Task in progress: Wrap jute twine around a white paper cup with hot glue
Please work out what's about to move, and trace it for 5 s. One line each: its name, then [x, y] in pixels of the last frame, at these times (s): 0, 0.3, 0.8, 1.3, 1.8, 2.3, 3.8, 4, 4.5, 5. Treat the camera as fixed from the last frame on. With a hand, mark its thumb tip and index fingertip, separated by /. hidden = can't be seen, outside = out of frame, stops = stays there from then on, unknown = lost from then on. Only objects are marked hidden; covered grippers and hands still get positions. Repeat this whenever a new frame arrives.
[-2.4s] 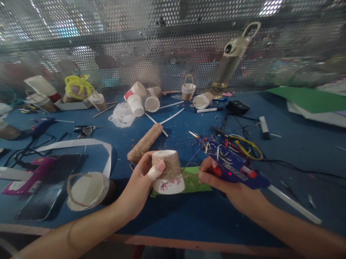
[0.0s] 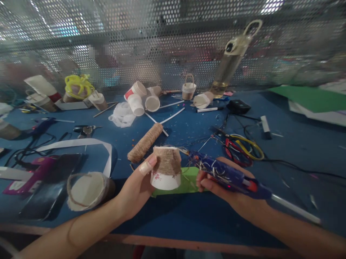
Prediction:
twine-wrapped white paper cup: [166, 168] [160, 166] [159, 166] [160, 165] [159, 164] [159, 163] [160, 163] [159, 163] [160, 164] [174, 175]
blue hot glue gun: [230, 176] [231, 184] [227, 190] [226, 199] [226, 199] [226, 197] [223, 195] [221, 191] [234, 178] [228, 166]
left hand: [155, 154]/[170, 152] [150, 155]/[161, 150] [150, 156]/[161, 149] [156, 159]/[160, 146] [156, 160]/[157, 143] [153, 158]/[156, 143] [149, 154]/[159, 144] [147, 153]/[159, 144] [148, 152]/[159, 146] [163, 163]/[174, 154]
right hand: [199, 182]/[205, 178] [205, 185]/[210, 187] [208, 189]/[222, 193] [207, 193]/[221, 196] [209, 191]/[222, 193] [210, 189]/[222, 193] [209, 190]/[223, 193] [208, 186]/[224, 191] [210, 176]/[222, 184] [196, 175]/[197, 167]

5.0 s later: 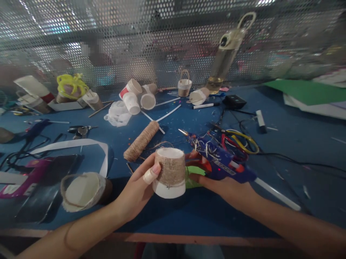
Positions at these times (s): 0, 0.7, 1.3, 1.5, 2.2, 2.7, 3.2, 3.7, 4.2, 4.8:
twine-wrapped white paper cup: [170, 172] [164, 166] [159, 162] [159, 163] [162, 166] [166, 168] [168, 170] [170, 172] [171, 175] [170, 172]
blue hot glue gun: [223, 160] [226, 168] [238, 176] [240, 172] [229, 159] [226, 157] [223, 159] [221, 159] [217, 162] [218, 163]
left hand: [158, 161]/[169, 151] [153, 155]/[164, 149] [156, 153]/[156, 144] [155, 155]/[155, 145] [155, 155]/[158, 148] [157, 157]/[162, 155] [159, 160]/[166, 154] [159, 162]/[166, 153] [160, 169]/[167, 156] [158, 158]/[172, 152]
right hand: [191, 171]/[192, 163] [195, 173]/[197, 168] [199, 182]/[210, 178] [199, 175]/[206, 173] [195, 163]/[202, 171] [193, 166]/[201, 171] [193, 166]/[199, 171] [192, 171]/[202, 170] [190, 173]/[196, 171] [191, 170]/[194, 166]

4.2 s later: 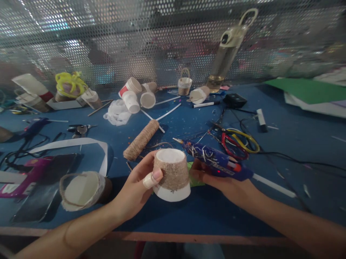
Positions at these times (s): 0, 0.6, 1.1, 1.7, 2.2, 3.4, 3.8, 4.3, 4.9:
twine-wrapped white paper cup: [171, 174] [170, 171] [162, 166] [153, 160] [153, 162] [154, 158] [156, 158] [153, 161] [156, 160]
blue hot glue gun: [217, 161] [219, 162] [220, 171] [224, 181] [224, 191] [220, 194] [221, 198] [221, 192] [223, 201]
left hand: [160, 168]/[167, 155] [158, 157]/[172, 151] [154, 157]/[160, 142] [139, 147]/[152, 138] [140, 150]/[153, 142] [145, 156]/[149, 142] [146, 156]/[150, 141] [138, 150]/[150, 140] [144, 155]/[153, 143]
right hand: [190, 172]/[197, 170] [191, 169]/[194, 165] [192, 179]/[196, 176] [198, 184]/[204, 185] [204, 191]/[214, 193] [205, 193]/[216, 191] [206, 196]/[215, 193] [204, 191]/[215, 190] [206, 195]/[220, 195]

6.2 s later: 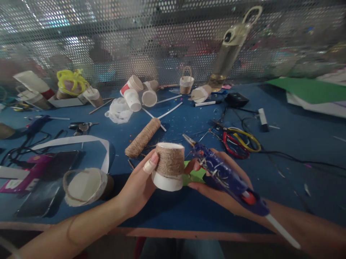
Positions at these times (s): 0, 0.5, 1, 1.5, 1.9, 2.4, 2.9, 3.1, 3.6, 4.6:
twine-wrapped white paper cup: [169, 166] [166, 162] [165, 161] [168, 164] [171, 166] [174, 168] [176, 170] [177, 169] [174, 169] [170, 169]
blue hot glue gun: hidden [228, 182] [240, 181] [234, 166] [230, 163] [226, 163] [226, 168] [228, 172] [225, 177] hidden
left hand: [156, 152]/[168, 147] [158, 151]/[166, 145] [161, 156]/[162, 145] [159, 154]/[163, 144] [160, 156]/[168, 147] [162, 158]/[171, 150] [164, 160]/[174, 150] [164, 158]/[171, 148] [170, 165]/[174, 151] [159, 158]/[170, 146]

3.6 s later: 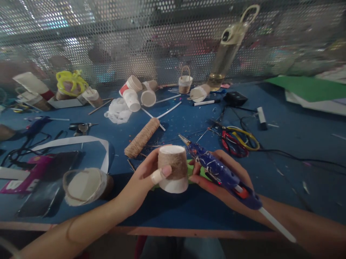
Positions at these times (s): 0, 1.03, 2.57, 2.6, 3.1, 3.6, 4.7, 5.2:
twine-wrapped white paper cup: [173, 168] [169, 168] [193, 216] [190, 213] [171, 169] [161, 162] [158, 160] [158, 158]
blue hot glue gun: [223, 175] hidden [244, 156] [249, 156] [253, 156] [239, 169] [230, 192] [228, 191]
spool of jute twine: [142, 137] [142, 137] [131, 143] [130, 144] [113, 155] stops
left hand: [169, 164]/[173, 150] [158, 157]/[169, 145] [176, 228]/[193, 177] [176, 224]/[191, 174] [158, 160]/[166, 146] [143, 154]/[154, 139] [143, 154]/[151, 137] [144, 155]/[148, 136]

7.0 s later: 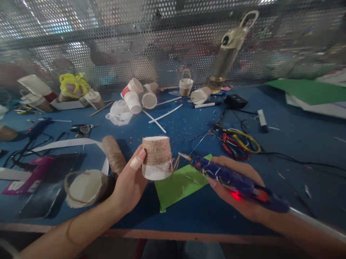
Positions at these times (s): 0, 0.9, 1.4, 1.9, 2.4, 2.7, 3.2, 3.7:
twine-wrapped white paper cup: [157, 158] [172, 165] [170, 165] [169, 163] [168, 163] [170, 165] [173, 168] [176, 169]
blue hot glue gun: [236, 182] [226, 189] [225, 191] [225, 177] [231, 168] [228, 162] [224, 158] [223, 158]
left hand: [143, 147]/[155, 141] [162, 155]/[172, 148] [162, 155]/[171, 148] [160, 154]/[166, 147] [157, 155]/[162, 145] [158, 156]/[163, 146] [160, 158]/[168, 148] [160, 162]/[170, 150]
right hand: [209, 178]/[224, 185] [191, 184]/[209, 183] [194, 183]/[204, 184] [196, 175]/[200, 167] [196, 173]/[205, 169] [196, 171]/[204, 171] [196, 168]/[201, 172] [194, 173]/[207, 174]

